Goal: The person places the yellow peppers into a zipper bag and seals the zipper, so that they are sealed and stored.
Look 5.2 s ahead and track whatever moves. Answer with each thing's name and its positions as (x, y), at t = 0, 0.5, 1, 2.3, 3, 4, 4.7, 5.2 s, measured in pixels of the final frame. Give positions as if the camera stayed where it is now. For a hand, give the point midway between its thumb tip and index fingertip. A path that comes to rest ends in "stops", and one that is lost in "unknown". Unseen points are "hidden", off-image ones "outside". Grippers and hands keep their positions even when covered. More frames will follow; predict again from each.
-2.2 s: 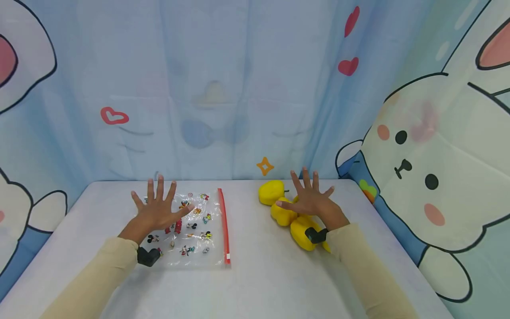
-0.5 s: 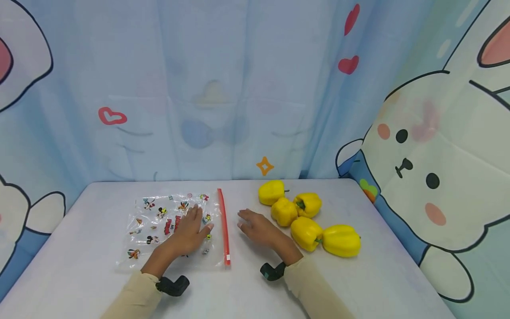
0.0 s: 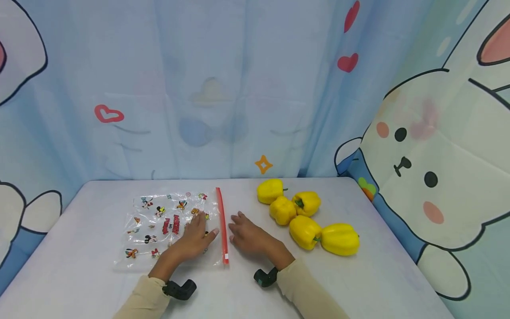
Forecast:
left hand: (226, 219) (229, 224) (232, 227) (227, 227) (225, 224) (218, 222) (212, 215) (210, 214)
right hand: (244, 229) (241, 228) (242, 229) (241, 232) (242, 231) (242, 232) (244, 232) (247, 218)

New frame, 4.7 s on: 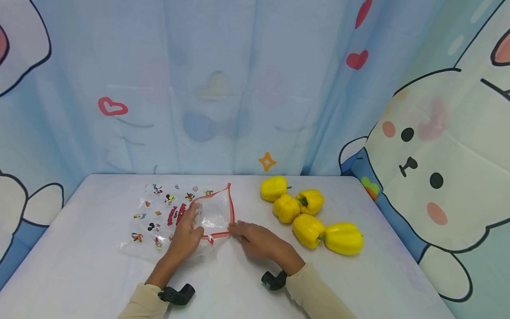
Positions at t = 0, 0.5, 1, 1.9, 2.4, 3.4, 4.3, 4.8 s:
yellow bell pepper: (286, 208) (286, 208) (286, 208) (286, 208) (283, 208) (277, 206) (267, 199) (253, 200)
left hand: (215, 212) (213, 210) (212, 208) (212, 208) (212, 208) (216, 210) (222, 214) (226, 215)
right hand: (247, 230) (251, 216) (273, 198) (300, 192) (299, 199) (291, 201) (284, 193) (272, 194)

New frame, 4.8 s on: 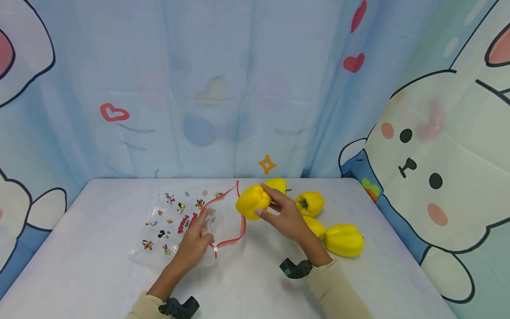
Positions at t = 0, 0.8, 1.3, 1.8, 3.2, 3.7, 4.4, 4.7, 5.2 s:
clear cartoon-print zipper bag with red zipper: (188, 224) (194, 225) (198, 223) (198, 226) (204, 222) (209, 218) stops
yellow bell pepper: (253, 202) (234, 220) (235, 220) (228, 231) (220, 232) (207, 232) stops
left hand: (227, 218) (232, 220) (225, 214) (230, 218) (221, 210) (218, 205) stops
right hand: (272, 196) (252, 212) (251, 213) (243, 225) (244, 214) (258, 207) (284, 209) (295, 213) (314, 216)

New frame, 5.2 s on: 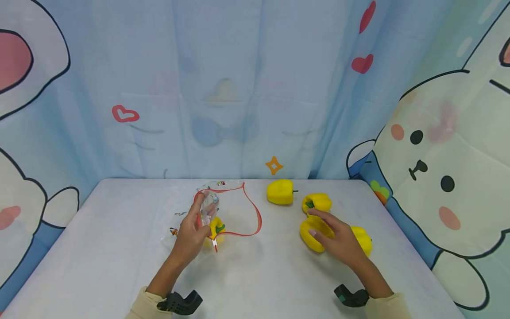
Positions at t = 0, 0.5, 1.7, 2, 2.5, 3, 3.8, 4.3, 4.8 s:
yellow bell pepper: (315, 234) (317, 234) (306, 233) (302, 230) (295, 225) (288, 220) (265, 219) (248, 221) (243, 223)
right hand: (321, 218) (326, 222) (318, 225) (316, 223) (311, 218) (304, 214) (284, 213) (266, 214) (258, 215)

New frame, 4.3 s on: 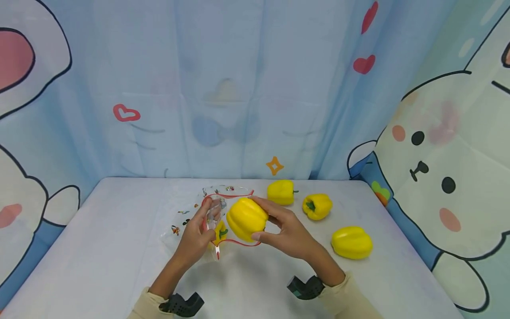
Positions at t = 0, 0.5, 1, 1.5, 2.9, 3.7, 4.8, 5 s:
yellow bell pepper: (247, 220) (239, 222) (239, 226) (244, 224) (235, 225) (234, 228) stops
right hand: (266, 214) (258, 215) (256, 220) (258, 220) (264, 217) (266, 219) (302, 196) (308, 194)

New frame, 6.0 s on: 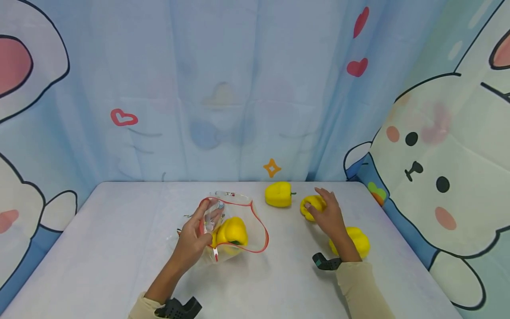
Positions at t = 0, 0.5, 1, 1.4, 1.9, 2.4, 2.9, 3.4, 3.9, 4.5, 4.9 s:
yellow bell pepper: (233, 233) (233, 234) (233, 234) (233, 234) (232, 234) (234, 236) (234, 234) (235, 235) (235, 235) (230, 248) (231, 249)
yellow bell pepper: (312, 207) (311, 208) (306, 208) (303, 208) (301, 209) (296, 209) (288, 208) (281, 202) (273, 209) (248, 226) (246, 224)
left hand: (226, 213) (227, 214) (226, 214) (226, 213) (226, 213) (230, 213) (230, 211) (235, 207) (235, 207) (233, 208) (235, 211)
right hand: (324, 195) (326, 198) (322, 200) (319, 200) (316, 199) (312, 199) (304, 201) (299, 197) (294, 201) (268, 216) (263, 214)

